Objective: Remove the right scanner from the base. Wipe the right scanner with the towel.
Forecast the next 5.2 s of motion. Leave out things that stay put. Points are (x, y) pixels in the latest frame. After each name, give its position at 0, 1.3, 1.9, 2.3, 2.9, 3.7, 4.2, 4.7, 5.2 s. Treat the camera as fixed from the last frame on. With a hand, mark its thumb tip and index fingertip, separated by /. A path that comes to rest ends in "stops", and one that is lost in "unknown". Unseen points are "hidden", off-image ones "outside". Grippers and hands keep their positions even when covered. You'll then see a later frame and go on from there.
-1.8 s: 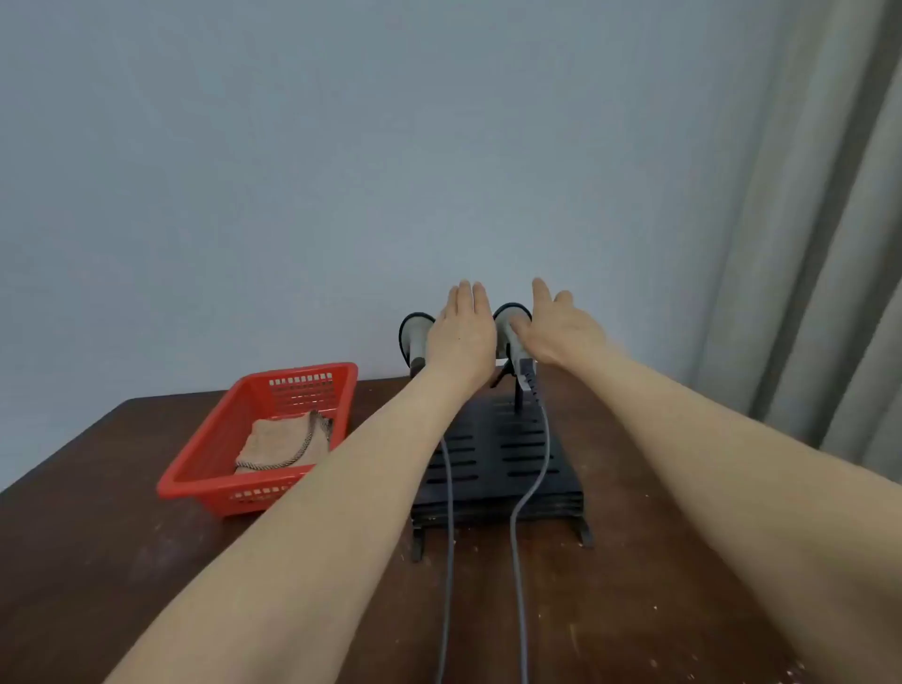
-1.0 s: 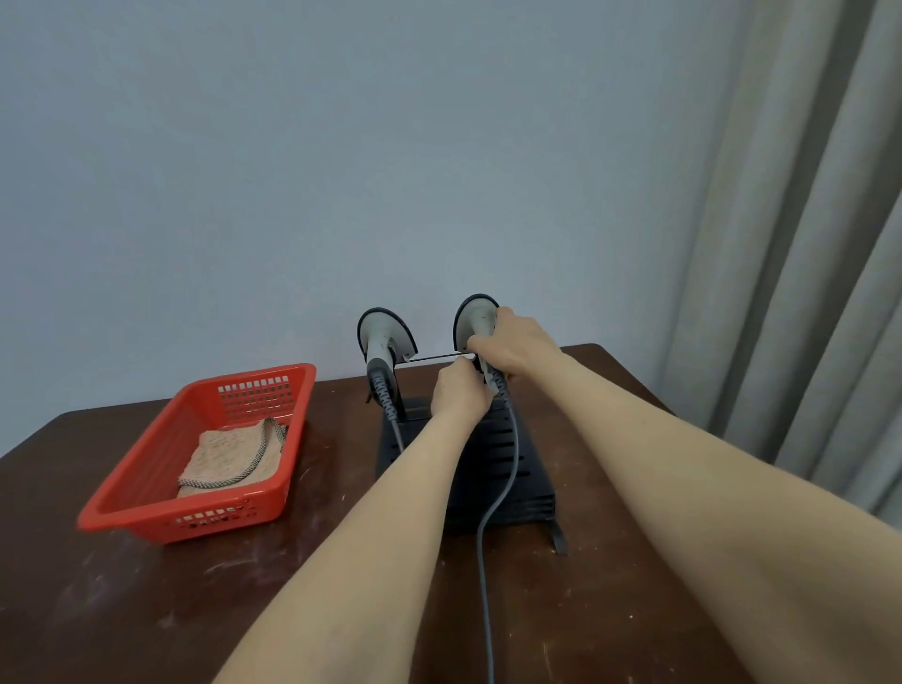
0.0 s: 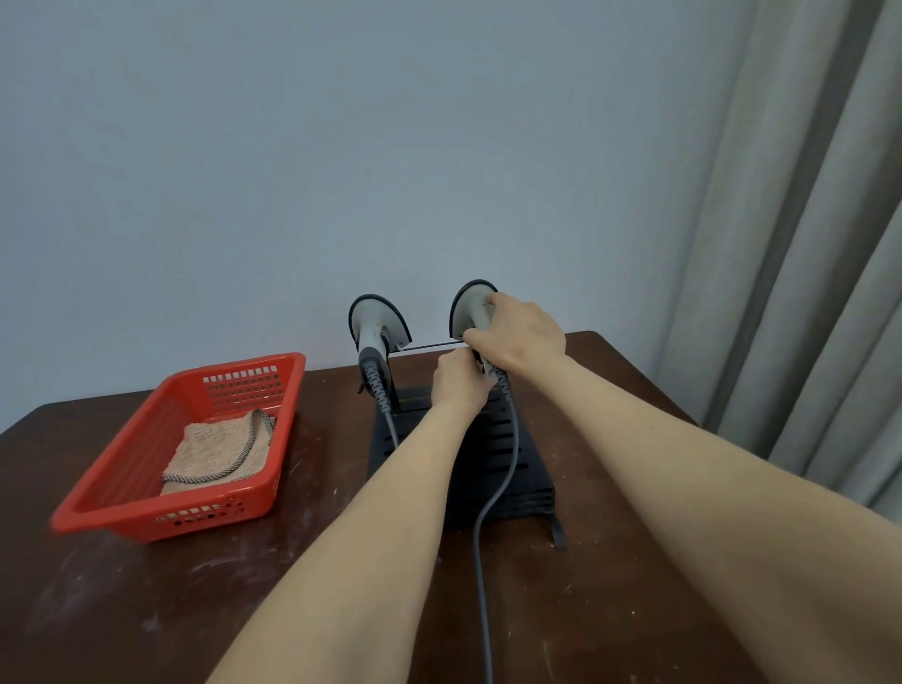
gray corded barcode scanner: (479, 317) (485, 313) (493, 295) (485, 278) (466, 313) (463, 373) (461, 380) (487, 402) (482, 410)
left hand: (487, 370)/(481, 375) (485, 372)/(479, 379) (491, 372)/(476, 376) (472, 370)/(451, 343) (435, 302)/(424, 335) (470, 376)/(455, 368) (454, 369)/(453, 374) (348, 383)/(370, 377) (310, 371)/(349, 378)
right hand: (476, 331)/(487, 308) (483, 328)/(493, 305) (487, 310)/(501, 283) (481, 293)/(495, 255) (480, 344)/(478, 300) (442, 416)/(449, 396) (429, 393)/(423, 416) (456, 416)/(431, 418) (450, 420)/(455, 432)

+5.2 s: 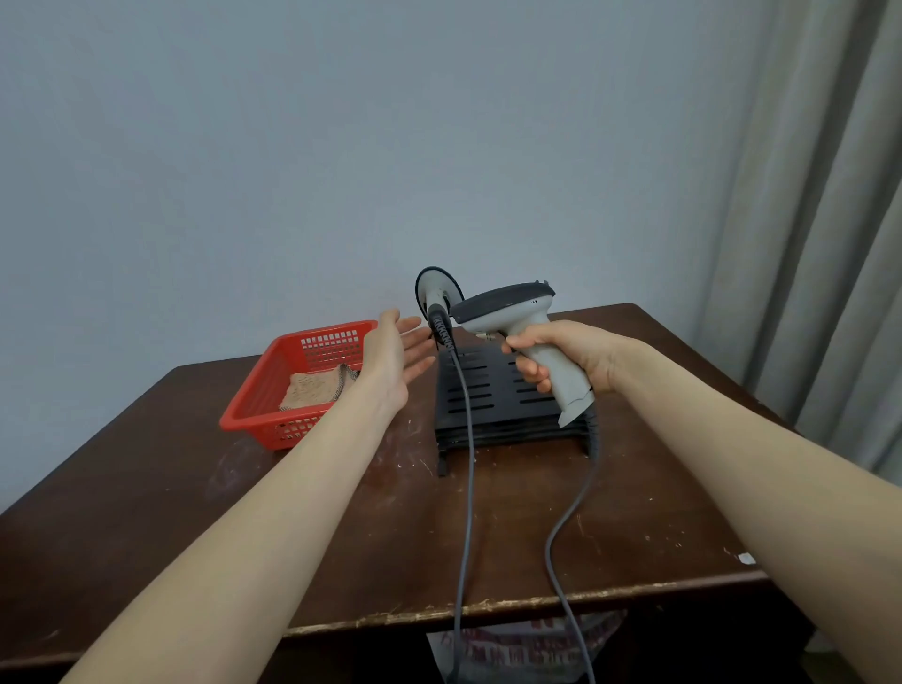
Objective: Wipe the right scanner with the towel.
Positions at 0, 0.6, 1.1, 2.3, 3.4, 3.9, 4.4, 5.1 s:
gray corded barcode scanner: (528, 333) (525, 332) (518, 332) (514, 325) (472, 299) (481, 296) (501, 290) (547, 295)
beige towel with patterned trim: (316, 389) (316, 389) (316, 389) (316, 389) (316, 389) (339, 387) (356, 292) (533, 292)
left hand: (397, 314)/(425, 321) (384, 303)/(418, 318) (361, 288)/(426, 308) (366, 279)/(428, 308) (339, 366)/(339, 363) (338, 397)/(330, 393) (329, 252)/(327, 273) (538, 304)/(541, 282)
right hand: (504, 346)/(507, 354) (498, 347)/(502, 352) (487, 353)/(490, 359) (485, 348)/(495, 353) (441, 302)/(447, 312) (453, 299)/(459, 308) (479, 279)/(477, 294) (539, 284)/(520, 291)

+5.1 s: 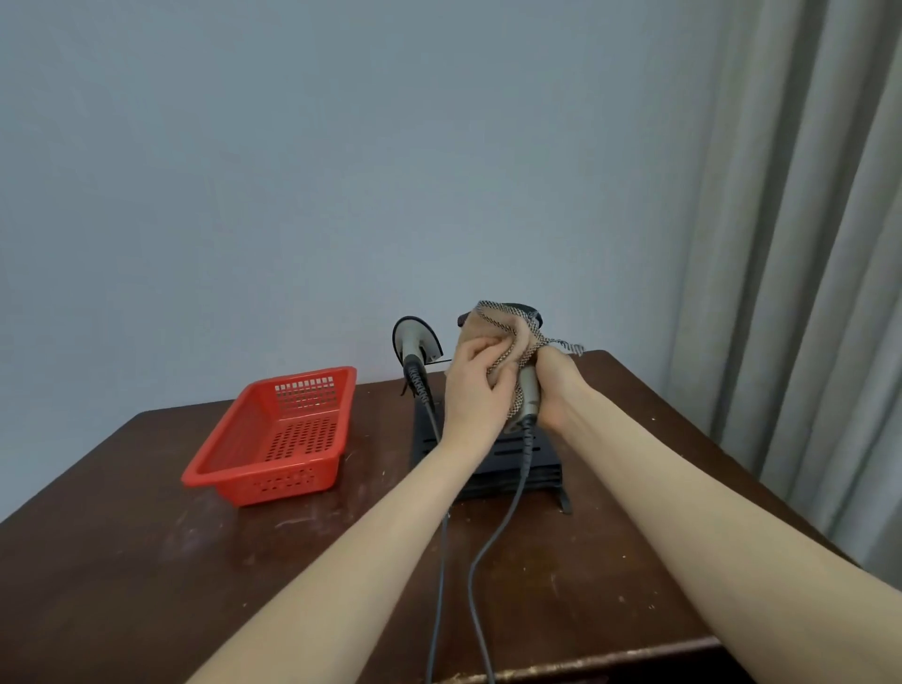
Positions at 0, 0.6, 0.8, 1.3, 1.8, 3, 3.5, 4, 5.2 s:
gray corded barcode scanner: (519, 350) (517, 340) (524, 340) (518, 337) (524, 332) (519, 337) (530, 342) (519, 343) (530, 336)
beige towel with patterned trim: (505, 348) (519, 339) (534, 367) (520, 353) (535, 376) (464, 326) (538, 367) (529, 354) (498, 381)
left hand: (510, 359)/(512, 338) (511, 331)/(515, 309) (523, 363)/(536, 347) (511, 322)/(517, 313) (522, 361)/(540, 351) (438, 286)/(440, 281) (540, 369)/(542, 359) (531, 362)/(537, 348) (476, 328)/(485, 320)
right hand: (511, 339)/(493, 345) (522, 344)/(505, 347) (529, 331)/(512, 342) (521, 330)/(497, 333) (531, 330)/(511, 341) (528, 326)/(499, 342) (537, 346)/(519, 344) (535, 348)/(530, 350) (529, 337)/(510, 345)

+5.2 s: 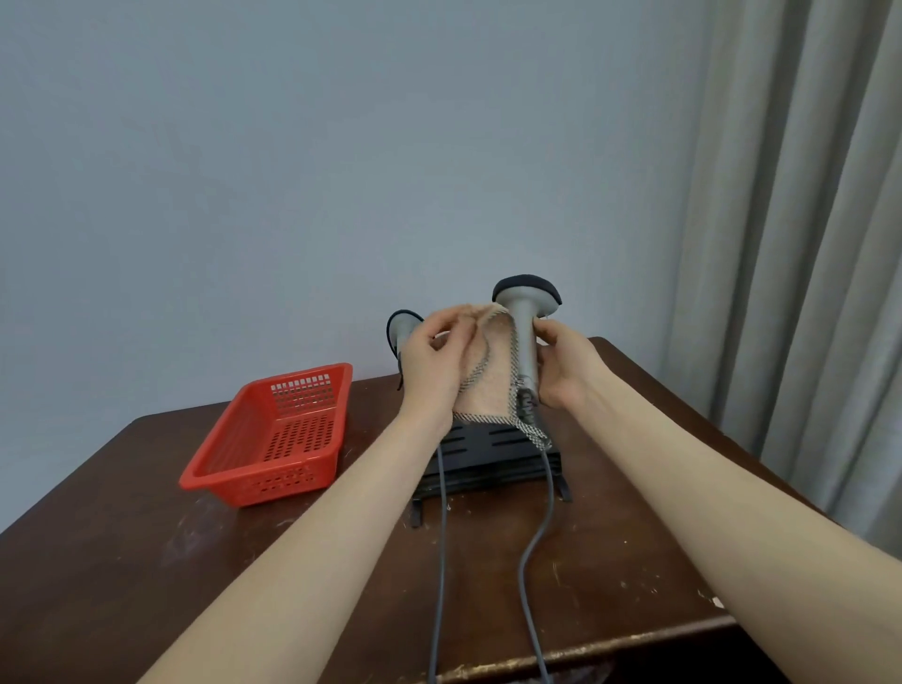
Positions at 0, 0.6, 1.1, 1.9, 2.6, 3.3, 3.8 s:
beige towel with patterned trim: (488, 371) (481, 340) (495, 370) (491, 354) (506, 349) (508, 359) (511, 364)
left hand: (468, 318)/(478, 310) (442, 314)/(452, 313) (507, 323)/(491, 304) (499, 313)/(507, 297) (491, 342)/(510, 308) (509, 337)/(517, 323) (515, 349)/(523, 344)
right hand: (523, 326)/(505, 335) (504, 329)/(493, 332) (503, 329)/(497, 334) (510, 321)/(495, 326) (523, 311)/(492, 316) (516, 309)/(494, 319) (523, 308)/(503, 323)

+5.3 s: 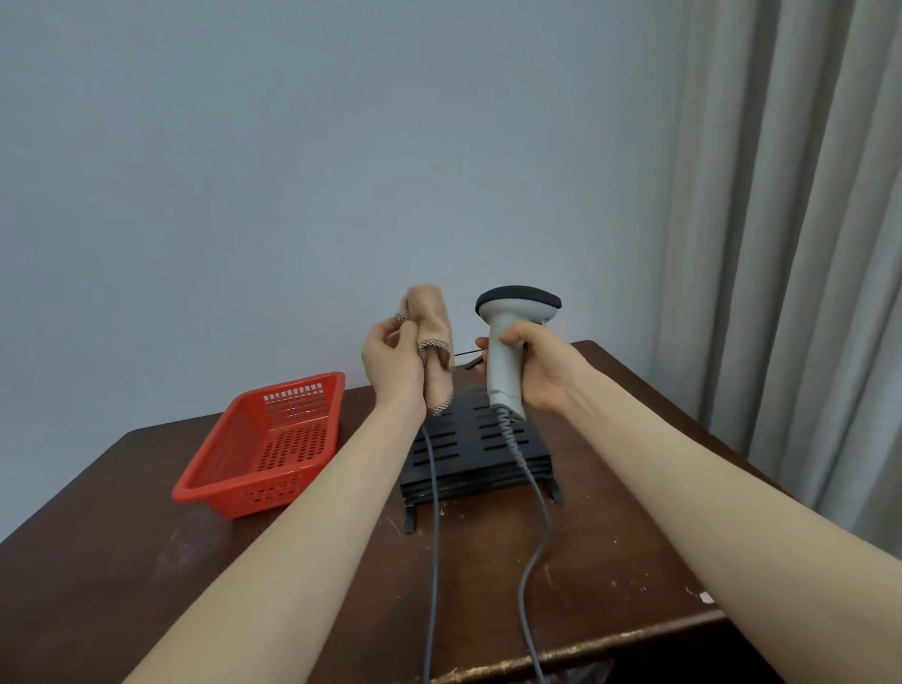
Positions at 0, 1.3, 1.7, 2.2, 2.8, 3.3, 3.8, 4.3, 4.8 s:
gray corded barcode scanner: (507, 334) (498, 320) (501, 313) (503, 317) (505, 321) (502, 321) (507, 326) (522, 341) (512, 335)
beige towel with patterned trim: (430, 343) (510, 360) (498, 324) (502, 335) (508, 342) (504, 347) (491, 343) (472, 371) (495, 364)
left hand: (409, 326)/(412, 321) (505, 365)/(511, 357) (487, 328)/(495, 299) (492, 336)/(497, 313) (499, 344)/(505, 319) (491, 348)/(500, 318) (476, 347)/(487, 323) (464, 341)/(478, 350) (525, 361)/(513, 347)
right hand: (496, 344)/(486, 335) (519, 318)/(483, 341) (503, 319)/(472, 329) (508, 323)/(478, 334) (510, 327)/(481, 339) (507, 324)/(480, 339) (514, 325)/(489, 339) (531, 327)/(504, 352) (520, 321)/(496, 348)

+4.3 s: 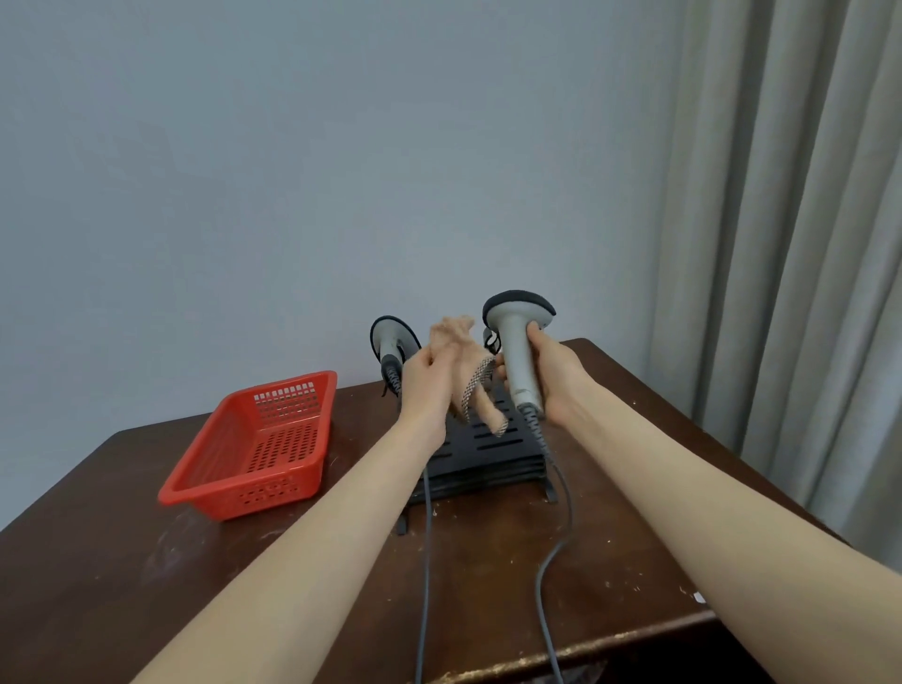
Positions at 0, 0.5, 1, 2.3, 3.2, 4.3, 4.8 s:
gray corded barcode scanner: (516, 338) (505, 333) (513, 327) (541, 312) (527, 304) (514, 317) (513, 325)
beige towel with patterned trim: (465, 369) (488, 362) (516, 342) (509, 377) (509, 347) (525, 344) (503, 343)
left hand: (457, 339)/(471, 348) (519, 359)/(507, 345) (530, 346)/(529, 338) (503, 358)/(516, 358) (499, 333)/(514, 335) (526, 351)/(509, 311) (512, 332)/(504, 305)
right hand: (524, 325)/(497, 350) (513, 319)/(489, 346) (498, 289)/(487, 325) (566, 277)/(513, 326) (542, 278)/(501, 326) (543, 313)/(499, 327) (505, 314)/(489, 322)

